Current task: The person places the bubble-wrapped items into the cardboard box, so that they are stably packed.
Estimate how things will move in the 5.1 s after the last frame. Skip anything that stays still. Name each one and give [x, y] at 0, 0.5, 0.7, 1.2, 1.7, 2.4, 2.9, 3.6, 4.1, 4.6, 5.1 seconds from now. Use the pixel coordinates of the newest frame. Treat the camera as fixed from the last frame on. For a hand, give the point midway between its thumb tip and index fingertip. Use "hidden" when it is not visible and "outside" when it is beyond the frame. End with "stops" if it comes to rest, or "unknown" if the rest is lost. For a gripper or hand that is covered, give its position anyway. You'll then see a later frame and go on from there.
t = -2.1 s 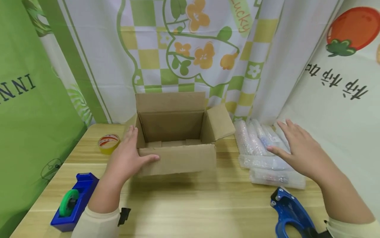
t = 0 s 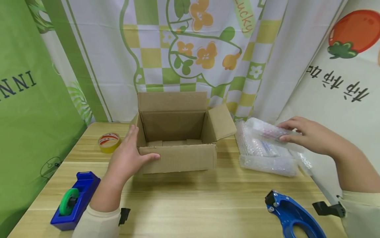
bubble-wrapped item with red markings: [271, 132] [243, 104] [227, 98] [188, 100] [177, 116] [182, 141] stops
right hand: [279, 134] [254, 108] [238, 101] [200, 102] [184, 115] [182, 121] [196, 110] [249, 111] [266, 135] [269, 159] [275, 167]

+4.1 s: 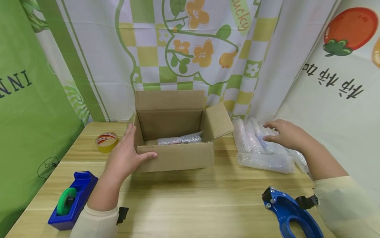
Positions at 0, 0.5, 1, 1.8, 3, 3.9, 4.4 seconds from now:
wide white bubble-wrapped item: [265, 162] [265, 162] [267, 166] [267, 154] [218, 104] [171, 126] [166, 138]
right hand: [263, 133] [266, 157] [271, 165] [270, 153] [233, 108] [185, 125] [180, 135]

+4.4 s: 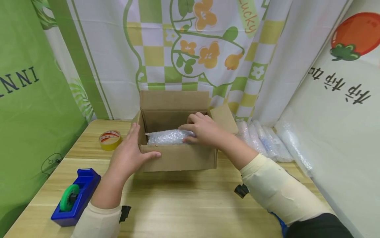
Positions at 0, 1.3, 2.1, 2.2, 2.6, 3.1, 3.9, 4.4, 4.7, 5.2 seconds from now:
wide pink bubble-wrapped item: [245, 140] [245, 140] [245, 140] [245, 139] [247, 137] [253, 128] [239, 95] [199, 101] [183, 111] [181, 132]
right hand: [184, 135] [250, 113] [249, 143] [249, 146] [253, 141] [262, 130] [252, 100] [218, 102] [202, 110] [195, 115]

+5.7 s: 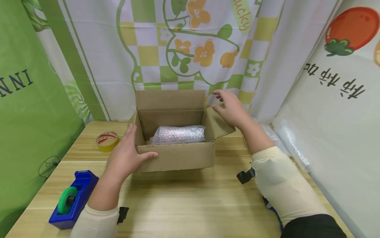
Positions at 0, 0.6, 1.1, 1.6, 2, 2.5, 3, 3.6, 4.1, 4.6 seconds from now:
pink bubble-wrapped item: [253, 141] [253, 141] [253, 141] [251, 140] [251, 132] [252, 113] [236, 92] [192, 110] [174, 135] hidden
right hand: [214, 100] [249, 112] [257, 136] [257, 145] [259, 135] [261, 117] [251, 102] [211, 113] [195, 131] [215, 111]

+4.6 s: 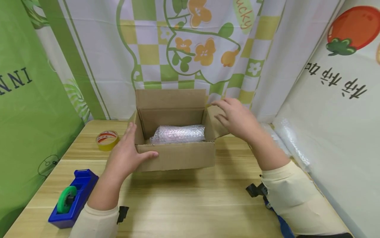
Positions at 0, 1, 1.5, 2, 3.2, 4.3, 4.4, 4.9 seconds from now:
bubble-wrapped item with blue markings: [258, 140] [258, 140] [254, 139] [256, 139] [226, 92] [174, 124] [174, 126] [175, 128]
right hand: [216, 111] [257, 126] [259, 145] [266, 144] [245, 100] [198, 118] stops

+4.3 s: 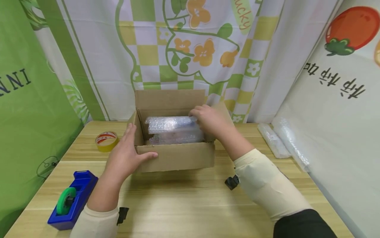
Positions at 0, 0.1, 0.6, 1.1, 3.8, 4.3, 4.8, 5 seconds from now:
slim white bubble-wrapped item: [274, 141] [274, 141] [274, 141] hidden [270, 142] [267, 139] [261, 126] [257, 117]
right hand: [197, 118] [196, 120] [198, 118] [244, 94] [277, 147] [276, 139] [277, 128] [274, 121]

